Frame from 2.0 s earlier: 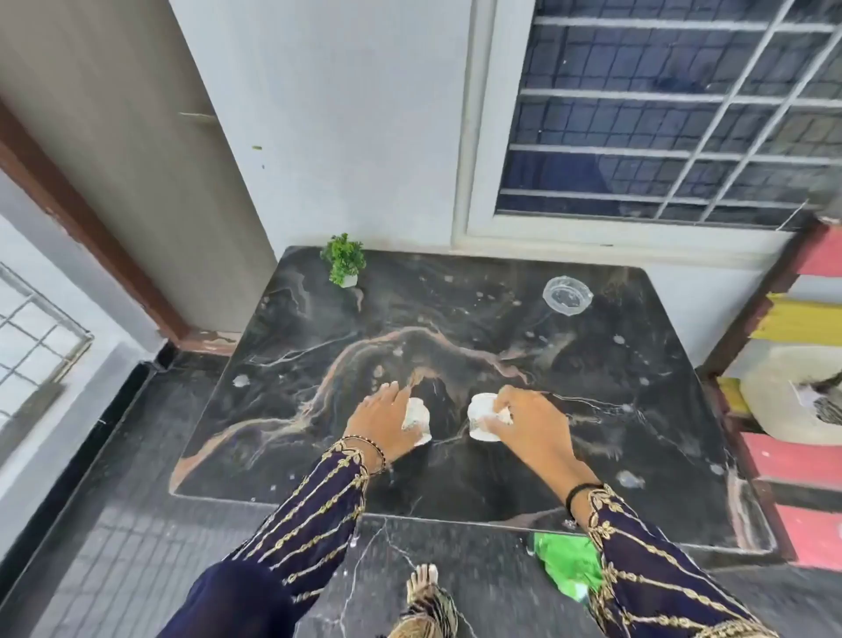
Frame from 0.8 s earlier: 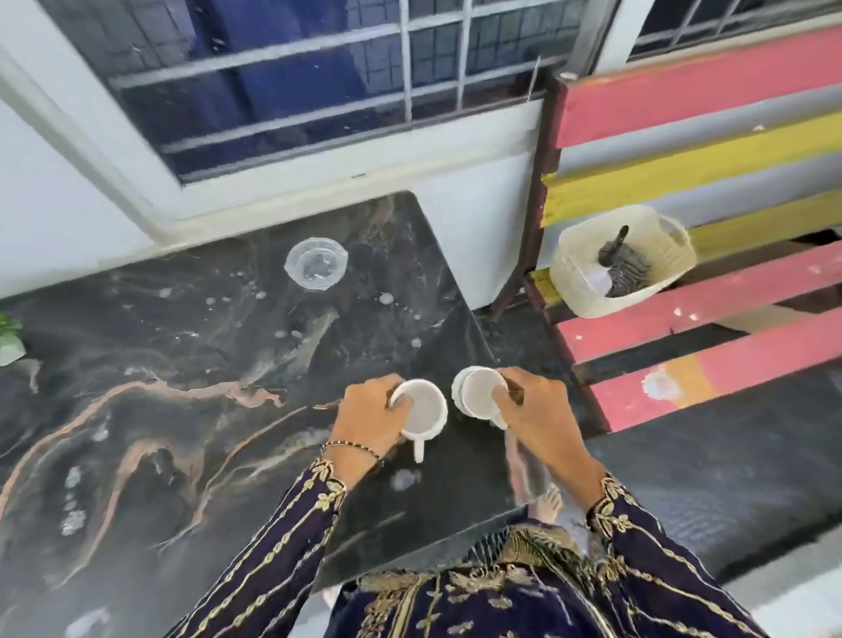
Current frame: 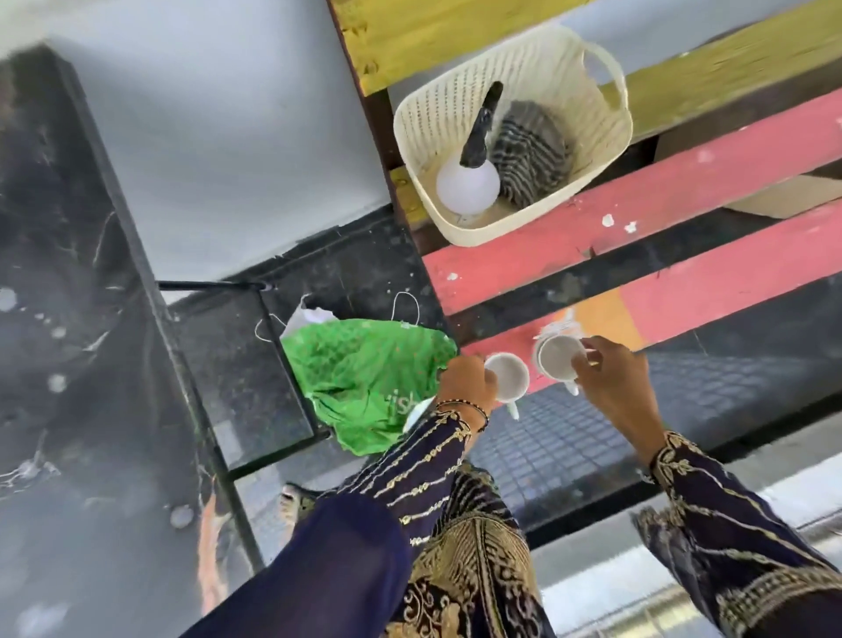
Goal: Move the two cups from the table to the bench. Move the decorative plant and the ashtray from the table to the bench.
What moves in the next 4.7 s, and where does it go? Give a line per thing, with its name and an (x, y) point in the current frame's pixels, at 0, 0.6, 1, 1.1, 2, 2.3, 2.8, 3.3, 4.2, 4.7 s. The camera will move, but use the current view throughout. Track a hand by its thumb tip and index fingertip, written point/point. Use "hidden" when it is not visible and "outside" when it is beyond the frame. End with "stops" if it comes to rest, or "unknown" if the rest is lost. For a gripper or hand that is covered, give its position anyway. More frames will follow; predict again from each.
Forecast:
small green potted plant: outside outside outside outside outside outside outside outside (252, 263) (618, 242)
clear glass ashtray: outside outside outside outside outside outside outside outside (351, 291) (634, 302)
left hand: (487, 366)/(476, 370) (499, 363)/(483, 356) (380, 361)/(370, 347) (306, 361)/(302, 340) outside outside outside outside (134, 288)/(142, 263) (606, 237)/(635, 224)
right hand: (577, 358)/(579, 347) (580, 352)/(587, 333) (424, 342)/(430, 329) (342, 341)/(346, 323) outside outside outside outside (359, 308)/(366, 317) (669, 318)/(677, 312)

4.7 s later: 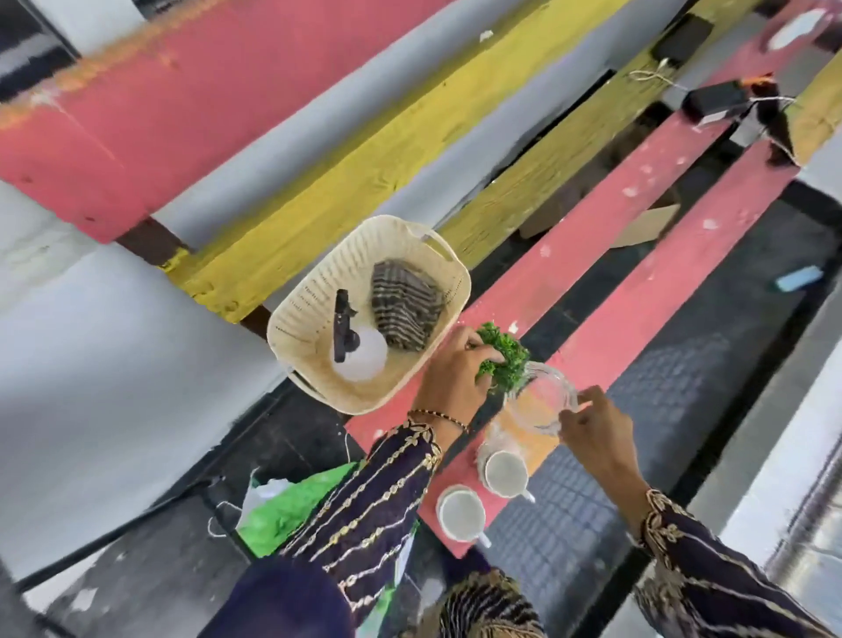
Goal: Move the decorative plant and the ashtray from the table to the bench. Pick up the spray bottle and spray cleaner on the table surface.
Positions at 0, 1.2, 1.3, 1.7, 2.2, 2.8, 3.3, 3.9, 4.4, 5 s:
small green potted plant: (501, 358) (509, 302) (507, 302) (499, 316) (499, 316) (499, 316) (499, 316) (499, 316) hidden hidden
clear glass ashtray: (541, 397) (543, 381) (546, 376) (546, 376) (546, 376) (546, 376) (546, 376) (546, 376) hidden hidden
white spray bottle with black nozzle: (355, 347) (355, 347) (355, 347) (355, 347) (360, 323) (414, 299) (348, 364) hidden hidden outside
black and white checked rag: (407, 304) (407, 304) (407, 304) (407, 304) (407, 304) (389, 289) (289, 409) hidden hidden hidden
left hand: (479, 380)/(498, 361) (504, 322)/(513, 293) (492, 317)/(497, 289) (316, 348)/(320, 328) (312, 348)/(322, 329) (394, 324)/(376, 326) (261, 386)/(276, 373) unknown
right hand: (569, 414)/(575, 403) (543, 352)/(557, 333) (512, 345)/(520, 326) (341, 374)/(356, 284) (338, 318)/(362, 280) (396, 288)/(410, 243) (288, 368)/(290, 280) unknown

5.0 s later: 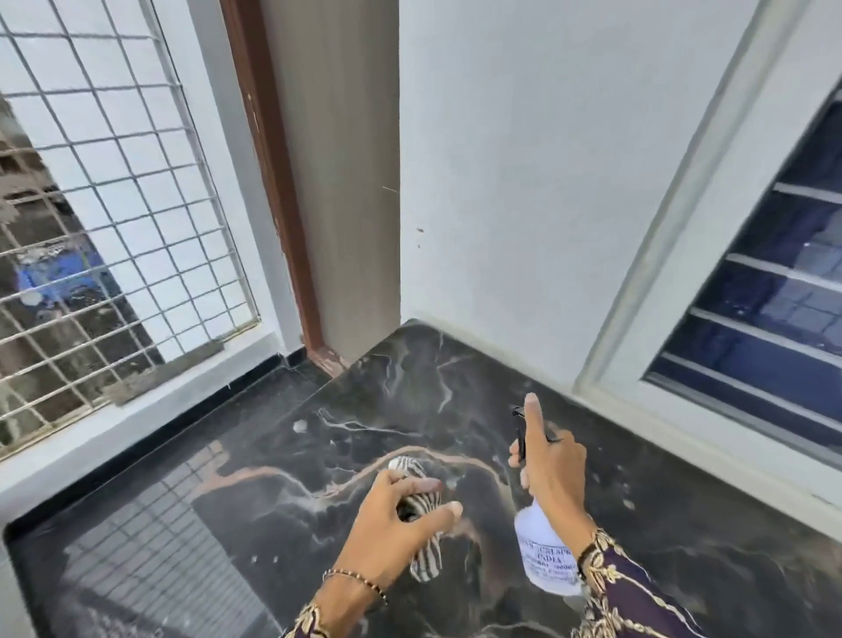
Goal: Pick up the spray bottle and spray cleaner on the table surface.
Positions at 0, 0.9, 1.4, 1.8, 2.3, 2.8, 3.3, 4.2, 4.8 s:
white spray bottle with black nozzle: (547, 533) (508, 536) outside outside outside outside outside hidden hidden
black and white checked rag: (418, 516) (264, 511) outside outside (458, 550) (501, 529) outside outside outside
left hand: (460, 511)/(443, 489) (278, 509)/(277, 480) outside/(288, 623) outside/(359, 617) (463, 537)/(461, 504) (503, 521)/(507, 492) (518, 626)/(515, 584) outside outside
right hand: (535, 395)/(517, 454) (457, 419)/(462, 475) (511, 573)/outside (617, 616)/outside (657, 471)/(667, 508) (760, 468)/(738, 526) outside outside outside

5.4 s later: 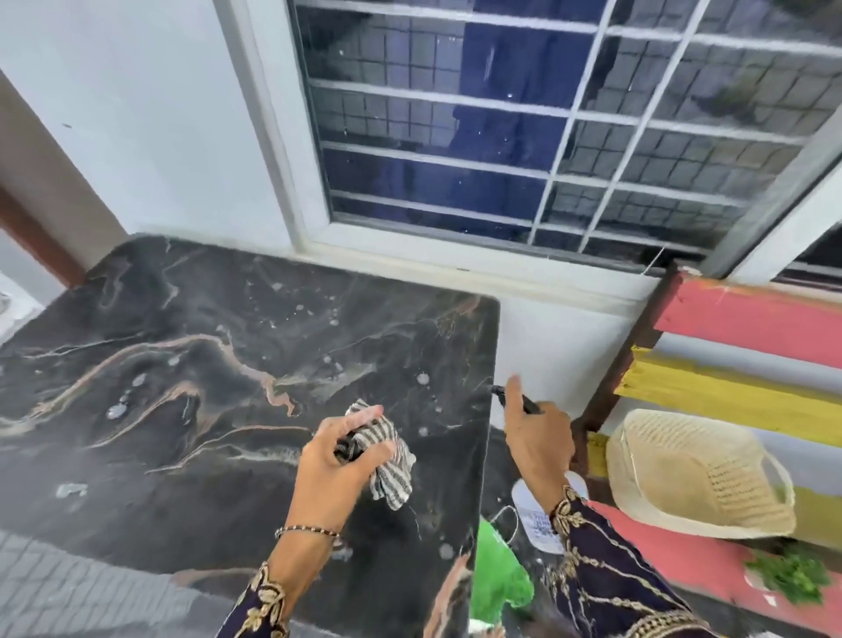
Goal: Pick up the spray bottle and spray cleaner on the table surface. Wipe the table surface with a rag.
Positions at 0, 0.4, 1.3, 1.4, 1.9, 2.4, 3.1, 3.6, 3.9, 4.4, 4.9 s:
white spray bottle with black nozzle: (541, 506) (566, 401) (678, 449) (669, 454) (670, 454) (668, 462) hidden hidden hidden hidden hidden
black and white checked rag: (382, 455) (460, 418) (606, 425) (606, 426) (605, 429) (516, 436) (148, 512) (56, 396) outside outside outside
left hand: (395, 443)/(385, 409) (466, 412)/(460, 382) (619, 418)/(608, 401) (618, 420)/(611, 403) (622, 425)/(612, 409) (527, 408)/(518, 399) (126, 474)/(134, 448) (18, 364)/(37, 385) outside outside outside
right hand: (516, 371)/(513, 418) (535, 299)/(530, 342) (663, 440)/(701, 433) (655, 453)/(694, 445) (665, 467)/(708, 458) (523, 420)/(539, 405) (151, 463)/(125, 479) (34, 342)/(59, 351) (4, 304)/(47, 290) outside outside

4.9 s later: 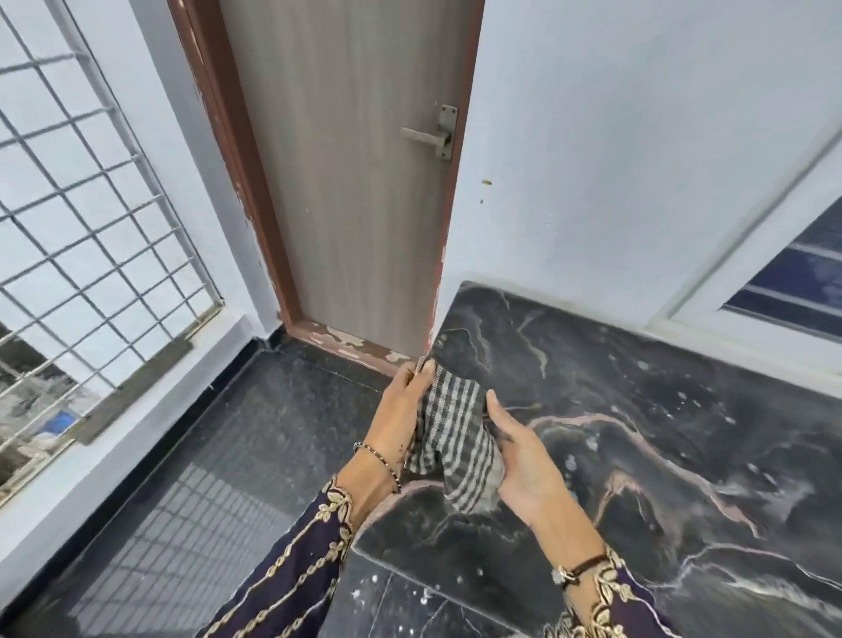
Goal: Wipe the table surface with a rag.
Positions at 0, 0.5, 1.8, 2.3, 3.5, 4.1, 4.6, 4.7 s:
black and white checked rag: (457, 434) (473, 372) (423, 466) (469, 321) (505, 351) (477, 540) (537, 483) (542, 446)
left hand: (433, 365)/(443, 370) (429, 348)/(425, 377) (378, 481)/(380, 479) (468, 420)/(459, 361) (478, 425)/(464, 359) (456, 552)/(450, 502) (524, 525)/(498, 461) (537, 500)/(507, 434)
right hand: (480, 401)/(454, 409) (508, 386)/(515, 380) (418, 514)/(395, 487) (460, 336)/(449, 316) (492, 374)/(480, 349) (457, 598)/(433, 566) (544, 522)/(517, 494) (545, 479)/(521, 454)

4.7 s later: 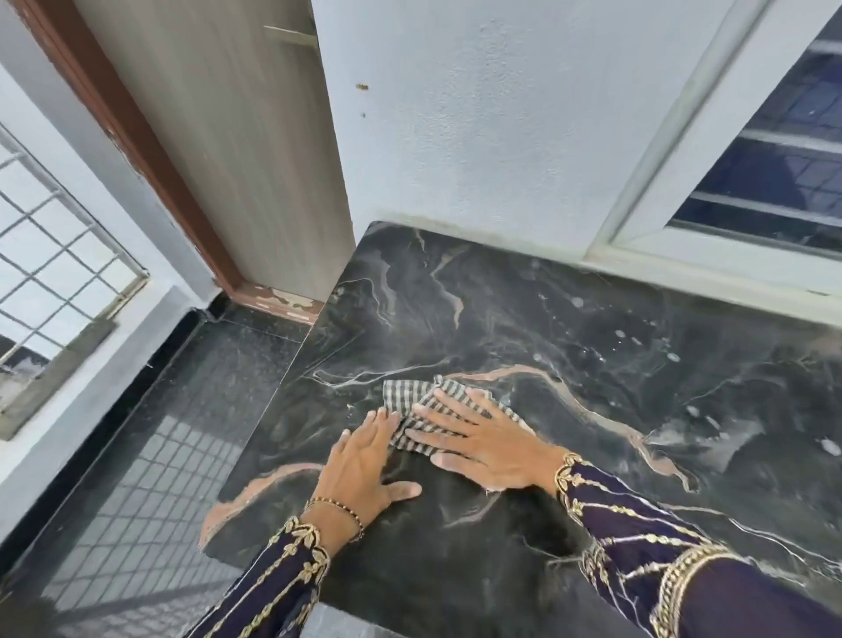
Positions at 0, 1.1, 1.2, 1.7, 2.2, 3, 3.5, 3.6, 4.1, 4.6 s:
black and white checked rag: (437, 412) (537, 269) (534, 275) (484, 440) (516, 621) (558, 335) (574, 279) (607, 284) (611, 359) (598, 582)
left hand: (422, 478)/(394, 403) (452, 398)/(418, 319) (454, 398)/(420, 319) (470, 493)/(446, 462) (476, 582)/(449, 527) (553, 410)/(503, 331) (548, 412)/(495, 334) (548, 412)/(495, 334) (558, 412)/(522, 360) (603, 616)/(528, 536)
right hand: (439, 451)/(412, 424) (524, 286)/(513, 263) (518, 294)/(506, 271) (477, 495)/(450, 463) outside (557, 361)/(534, 336) (566, 293)/(550, 272) (599, 298)/(580, 275) (597, 388)/(577, 357) outside/(559, 603)

